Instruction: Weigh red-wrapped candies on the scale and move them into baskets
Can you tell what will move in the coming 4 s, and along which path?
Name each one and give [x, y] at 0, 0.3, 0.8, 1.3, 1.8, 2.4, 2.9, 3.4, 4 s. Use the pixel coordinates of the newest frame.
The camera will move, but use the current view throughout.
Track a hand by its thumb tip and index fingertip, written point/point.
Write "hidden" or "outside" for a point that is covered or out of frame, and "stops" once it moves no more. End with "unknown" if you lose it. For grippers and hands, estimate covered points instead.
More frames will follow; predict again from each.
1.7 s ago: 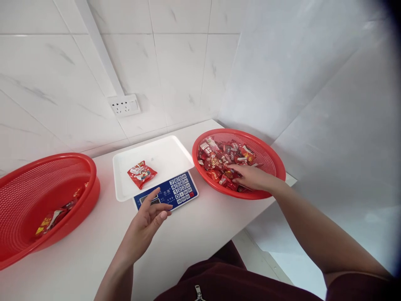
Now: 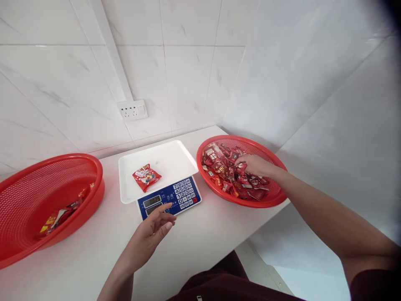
handful of red-wrapped candies: [243, 168] [249, 157] [181, 172] [165, 170] [161, 175] stops
small dark red candy: hidden hidden hidden [169, 159] [165, 151] [187, 189] [200, 222] [200, 225] [196, 229]
left hand: [171, 221]/[172, 205] [172, 220]/[174, 205] [194, 244]/[197, 223] [167, 264]/[171, 245] [169, 259]/[173, 241] [171, 263]/[175, 248] [181, 259]/[184, 246] [183, 261]/[186, 247] [119, 207]/[121, 199]
right hand: [242, 168]/[234, 167] [239, 150]/[237, 149] [174, 168]/[173, 163] [161, 163]/[159, 155] [160, 154]/[156, 145] [183, 191]/[179, 181] [192, 221]/[190, 223] [191, 222]/[189, 225] [187, 229]/[187, 234]

